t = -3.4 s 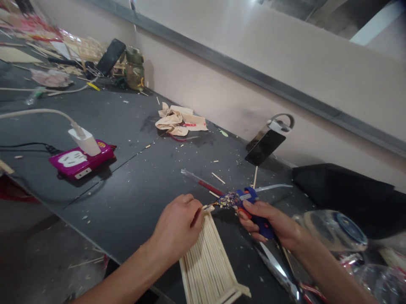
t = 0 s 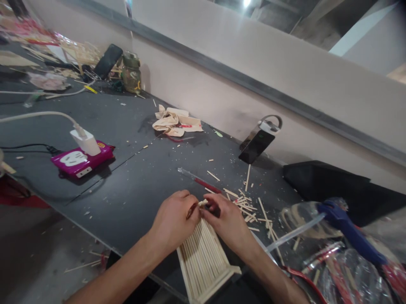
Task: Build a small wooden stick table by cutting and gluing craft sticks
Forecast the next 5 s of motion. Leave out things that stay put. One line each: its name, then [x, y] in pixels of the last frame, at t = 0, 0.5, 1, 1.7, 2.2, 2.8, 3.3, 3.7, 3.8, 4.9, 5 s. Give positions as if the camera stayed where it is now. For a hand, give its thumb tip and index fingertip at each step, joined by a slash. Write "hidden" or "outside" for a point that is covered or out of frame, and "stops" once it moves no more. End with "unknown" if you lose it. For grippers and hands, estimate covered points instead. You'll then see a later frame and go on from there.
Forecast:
small wooden stick table: [203, 252] [203, 250] [203, 249] [203, 250] [204, 251] [207, 250] [248, 274] [273, 294] [271, 289] [269, 273] [280, 282]
left hand: [196, 207]/[198, 214] [195, 207]/[198, 214] [196, 208]/[198, 216] [195, 207]/[198, 215] [195, 207]/[199, 214] [183, 227]/[172, 197] [243, 226]/[228, 198] [266, 232]/[249, 206] [260, 228]/[247, 206] [261, 226]/[259, 221] [264, 231]/[262, 227]
right hand: [204, 210]/[201, 198] [204, 208]/[201, 210] [205, 209]/[201, 211] [204, 209]/[202, 211] [204, 209]/[201, 212] [211, 206]/[207, 209] [254, 213]/[244, 215] [289, 233]/[273, 234] [292, 234]/[277, 236] [291, 241]/[268, 235] unknown

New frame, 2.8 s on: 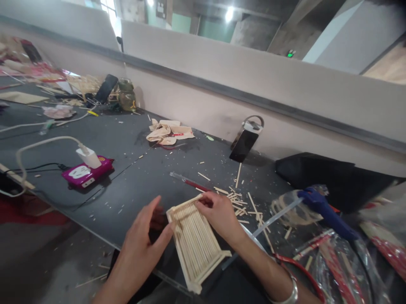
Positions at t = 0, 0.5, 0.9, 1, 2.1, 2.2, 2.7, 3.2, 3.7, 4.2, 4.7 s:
small wooden stick table: [195, 241] [218, 250] [235, 261] [235, 258] [238, 249] [243, 253] [225, 251] [245, 237] [238, 230] [234, 221] [234, 206]
left hand: [171, 220]/[163, 197] [206, 208]/[203, 190] [222, 210]/[220, 196] [221, 208]/[220, 196] [228, 210]/[230, 207] [229, 213]/[231, 211] [220, 225]/[224, 196] [210, 249]/[269, 240] [207, 252]/[255, 247] [201, 229]/[239, 223] [211, 212]/[235, 205]
right hand: [198, 202]/[195, 205] [226, 201]/[221, 205] [249, 213]/[243, 217] [252, 213]/[246, 219] [258, 222]/[243, 220] unknown

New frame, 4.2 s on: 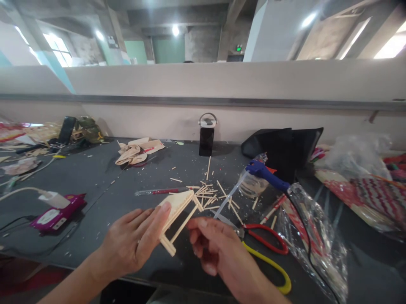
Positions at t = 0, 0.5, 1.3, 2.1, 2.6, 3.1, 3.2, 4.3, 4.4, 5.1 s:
small wooden stick table: [176, 211] [175, 200] [170, 189] [151, 208] [148, 213] stops
left hand: [156, 228]/[167, 211] [161, 211]/[171, 198] [154, 193]/[159, 186] [138, 221]/[135, 206] [136, 230]/[130, 214] [137, 228]/[130, 212] [137, 228]/[132, 212] [152, 246]/[160, 232] stops
right hand: [199, 220]/[189, 228] [202, 191]/[194, 195] [183, 188]/[181, 183] [180, 227]/[171, 221] [179, 232]/[171, 226] [171, 236]/[172, 233] [170, 236]/[172, 233] [172, 232]/[174, 233] stops

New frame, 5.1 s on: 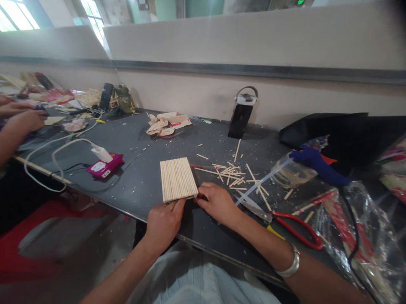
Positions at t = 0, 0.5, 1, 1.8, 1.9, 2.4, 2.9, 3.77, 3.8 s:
small wooden stick table: [178, 179] [178, 180] [178, 179] [178, 180] [178, 180] [178, 180] [178, 180] [178, 171] [179, 169]
left hand: [179, 205]/[185, 198] [179, 203]/[185, 198] [179, 203]/[186, 198] [179, 204]/[186, 199] [179, 204]/[185, 199] [180, 205]/[185, 199] [181, 205]/[186, 199] [169, 171]/[175, 167] [170, 171]/[175, 167]
right hand: [196, 199]/[197, 203] [196, 199]/[196, 203] [196, 199]/[196, 203] [196, 200]/[196, 202] [196, 200]/[196, 202] [196, 200]/[195, 203] [196, 200]/[196, 203] [199, 187]/[196, 188] [199, 186]/[195, 187]

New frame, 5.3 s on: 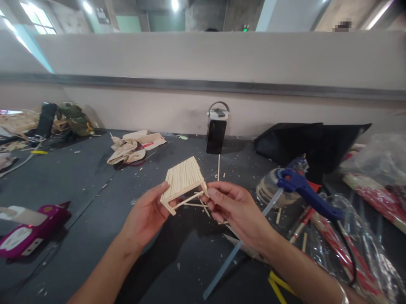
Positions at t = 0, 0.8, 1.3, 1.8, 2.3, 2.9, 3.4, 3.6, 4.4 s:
small wooden stick table: [184, 180] [185, 182] [185, 183] [185, 183] [185, 183] [194, 188] [191, 202] [189, 213] [208, 222]
left hand: [171, 185]/[180, 178] [172, 185]/[181, 178] [172, 185]/[181, 181] [172, 187]/[180, 183] [174, 187]/[182, 183] [185, 211]/[175, 196] [175, 208]/[175, 212] [183, 198]/[181, 193] [209, 194]/[208, 181]
right hand: [207, 190]/[202, 192] [206, 193]/[205, 199] [205, 194]/[205, 202] [206, 195]/[206, 203] [206, 194]/[207, 201] [242, 187]/[241, 192] [259, 186]/[236, 187] [241, 198]/[236, 174] [227, 179]/[224, 171]

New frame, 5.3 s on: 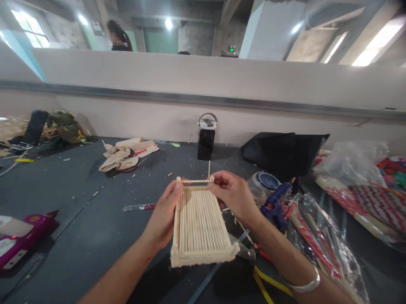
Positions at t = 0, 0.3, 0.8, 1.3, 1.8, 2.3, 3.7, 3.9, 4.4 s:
small wooden stick table: [199, 222] [199, 222] [198, 222] [196, 219] [195, 219] [191, 211] [155, 239] [147, 259] [161, 269]
long thin wooden stick: [209, 168] [209, 168] [209, 168] [209, 168] [209, 168] [209, 168] [209, 168] [209, 168] [202, 172]
left hand: [185, 183]/[191, 183] [184, 183]/[191, 184] [183, 183]/[191, 184] [184, 182]/[190, 182] [185, 184]/[191, 183] [184, 189]/[188, 182] [144, 230]/[136, 218] [137, 256]/[125, 244] [136, 297]/[136, 271]
right hand: [207, 184]/[209, 185] [208, 185]/[209, 185] [208, 183]/[208, 183] [208, 183]/[206, 179] [216, 177]/[212, 169] [234, 163]/[233, 174] [217, 182]/[220, 191] [220, 171]/[221, 178] [206, 180]/[209, 175]

